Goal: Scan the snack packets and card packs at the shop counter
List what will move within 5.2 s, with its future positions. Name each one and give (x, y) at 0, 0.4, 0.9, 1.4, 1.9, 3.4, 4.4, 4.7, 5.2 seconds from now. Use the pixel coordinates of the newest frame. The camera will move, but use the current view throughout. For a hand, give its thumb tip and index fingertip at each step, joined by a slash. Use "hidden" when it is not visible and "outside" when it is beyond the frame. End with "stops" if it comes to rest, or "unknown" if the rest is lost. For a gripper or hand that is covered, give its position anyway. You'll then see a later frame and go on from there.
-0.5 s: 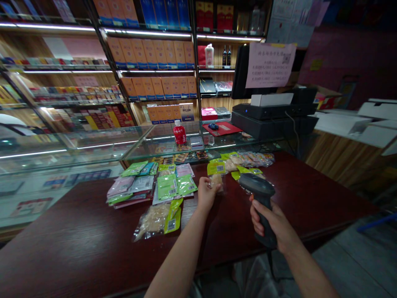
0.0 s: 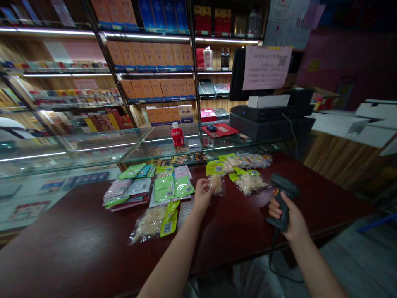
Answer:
black handheld barcode scanner: (282, 200) (283, 199) (290, 199) (290, 199) (289, 201) (286, 203) (283, 201) stops
clear snack packet with lime-green top: (216, 177) (215, 179) (248, 174) (252, 175) (246, 180) stops
clear snack packet with lime-green top: (156, 221) (156, 221) (156, 221) (156, 221) (156, 221) (164, 224) (208, 178) (202, 171) (213, 176)
left hand: (216, 185)/(208, 183) (217, 179)/(210, 184) (254, 179)/(241, 174) (254, 177)/(246, 171) (225, 185)/(226, 184) (161, 223)/(167, 217) (206, 175)/(206, 172) (203, 176)/(206, 176) (212, 180)/(216, 177)
right hand: (279, 193)/(277, 196) (280, 192)/(279, 196) (288, 193)/(285, 194) (287, 192)/(285, 194) (285, 195)/(284, 197) (282, 199)/(280, 197) (279, 195)/(278, 196) (280, 196)/(279, 196) (278, 196)/(279, 200)

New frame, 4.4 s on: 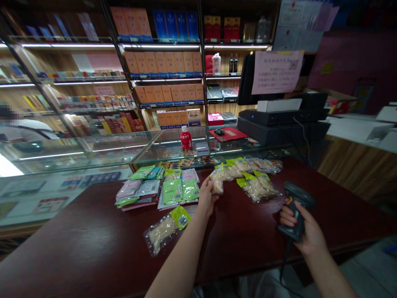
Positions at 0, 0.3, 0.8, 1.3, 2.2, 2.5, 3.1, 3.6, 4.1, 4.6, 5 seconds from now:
black handheld barcode scanner: (296, 209) (296, 210) (295, 210) (268, 217) (262, 217) (283, 208) (297, 208) (298, 207) (295, 206) (295, 208) (297, 212)
clear snack packet with lime-green top: (216, 181) (211, 175) (222, 180) (222, 179) (222, 180) (222, 180) (229, 180) (238, 166) (238, 163) stops
left hand: (214, 179)/(214, 176) (212, 179)/(214, 180) (221, 184)/(224, 181) (225, 187)/(222, 181) (224, 187)/(221, 182) (224, 187)/(220, 182) (231, 188)/(224, 189) (242, 169)/(237, 172) (242, 160)/(237, 163) (228, 174)/(228, 172) (194, 204)/(193, 201)
right hand: (292, 204)/(291, 204) (293, 205)/(291, 204) (290, 204)/(291, 208) (259, 215)/(258, 208) (252, 212)/(252, 210) (276, 201)/(272, 200) (293, 200)/(291, 203) (294, 200)/(292, 205) (292, 199)/(288, 203) (291, 202)/(288, 203) (291, 206)/(289, 205)

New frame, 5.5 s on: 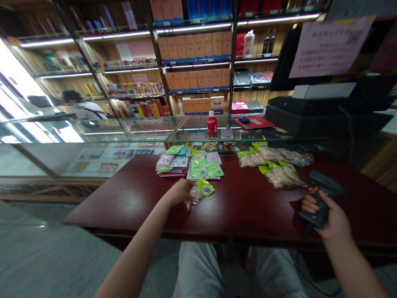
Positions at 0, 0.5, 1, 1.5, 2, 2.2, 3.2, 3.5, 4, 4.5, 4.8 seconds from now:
black handheld barcode scanner: (321, 199) (319, 196) (318, 195) (294, 192) (284, 188) (289, 186) (309, 192) (309, 191) (309, 194) stops
clear snack packet with lime-green top: (198, 192) (232, 168) (247, 161) (245, 160) (246, 159) (243, 157) (246, 150) (250, 148) (247, 151) stops
left hand: (194, 202)/(194, 190) (233, 176)/(225, 168) (248, 172)/(241, 164) (247, 172)/(241, 164) (246, 171)/(241, 164) (245, 169)/(238, 162) (242, 155)/(236, 156) (243, 156)/(242, 158) (236, 155)/(232, 152) (200, 154)/(200, 153) (201, 159)/(199, 156)
right hand: (316, 193)/(313, 191) (314, 191)/(311, 190) (313, 188)/(310, 189) (285, 186)/(284, 186) (273, 181)/(274, 183) (281, 181)/(280, 183) (307, 184)/(301, 187) (307, 184)/(301, 187) (306, 186)/(301, 188) (304, 188)/(300, 190) (303, 188)/(300, 190)

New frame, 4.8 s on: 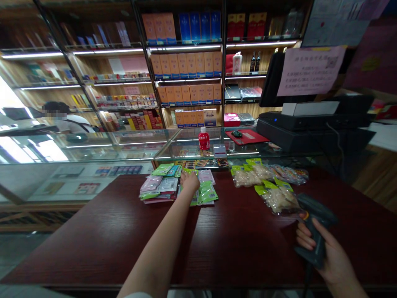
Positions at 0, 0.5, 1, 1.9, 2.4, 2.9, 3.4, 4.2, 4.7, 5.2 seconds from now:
black handheld barcode scanner: (315, 228) (315, 228) (315, 227) (314, 225) (290, 225) (295, 223) (314, 224) stops
clear snack packet with lime-green top: (191, 172) (194, 175) (193, 166) (244, 177) (244, 179) (243, 177) (233, 174) (242, 170) stops
left hand: (194, 180)/(192, 176) (195, 179)/(193, 176) (194, 173)/(192, 169) (251, 194)/(243, 182) (250, 194)/(244, 183) (248, 191)/(241, 182) (238, 183)/(230, 181) (240, 171)/(234, 170) (242, 177)/(237, 172) (245, 177)/(235, 174)
right hand: (309, 220)/(305, 220) (309, 220)/(305, 220) (310, 219)/(304, 218) (309, 216)/(302, 216) (276, 219)/(277, 217) (282, 216)/(282, 215) (310, 217)/(305, 217) (310, 217)/(304, 216) stops

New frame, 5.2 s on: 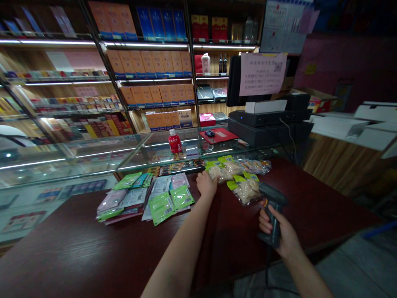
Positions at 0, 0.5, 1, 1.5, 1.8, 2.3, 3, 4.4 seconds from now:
black handheld barcode scanner: (273, 214) (273, 214) (274, 214) (282, 215) (298, 213) (302, 214) (301, 213) (299, 211)
clear snack packet with lime-green top: (244, 189) (244, 189) (244, 189) (244, 189) (249, 185) (249, 184) (239, 171) (225, 171)
left hand: (217, 177)/(208, 176) (214, 191)/(211, 184) (233, 200)/(231, 191) (244, 192)/(234, 189) (252, 183)/(231, 180) (256, 191)/(231, 177) (251, 174)/(229, 162) (241, 169)/(239, 161)
right hand: (267, 207)/(264, 206) (268, 208)/(266, 208) (270, 207)/(268, 207) (279, 208)/(276, 207) (292, 207)/(290, 205) (297, 207)/(293, 205) (298, 206)/(293, 205) (295, 204)/(291, 204)

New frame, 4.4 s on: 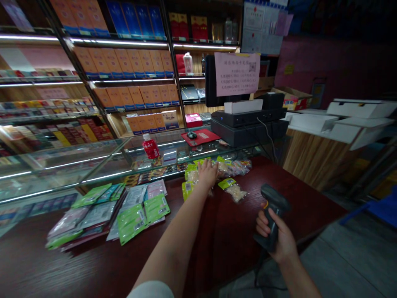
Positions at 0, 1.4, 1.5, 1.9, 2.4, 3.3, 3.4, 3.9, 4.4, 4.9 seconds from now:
black handheld barcode scanner: (272, 216) (270, 216) (270, 216) (271, 216) (271, 216) (270, 215) (270, 216) (273, 220) (273, 223) (261, 222)
left hand: (221, 173)/(219, 164) (218, 175)/(224, 169) (219, 177)/(222, 168) (219, 176)/(219, 164) (238, 181)/(240, 175) (235, 182)/(237, 176) (234, 191)/(236, 183) (216, 223)/(217, 207) (166, 209)/(152, 202) (162, 207)/(153, 190)
right hand: (268, 209)/(265, 208) (267, 210)/(264, 208) (267, 210)/(263, 207) (267, 209)/(264, 208) (267, 209)/(264, 207) (266, 210)/(263, 207) (267, 210)/(263, 208) (267, 215)/(265, 212) (266, 219)/(265, 214) (253, 218)/(253, 214)

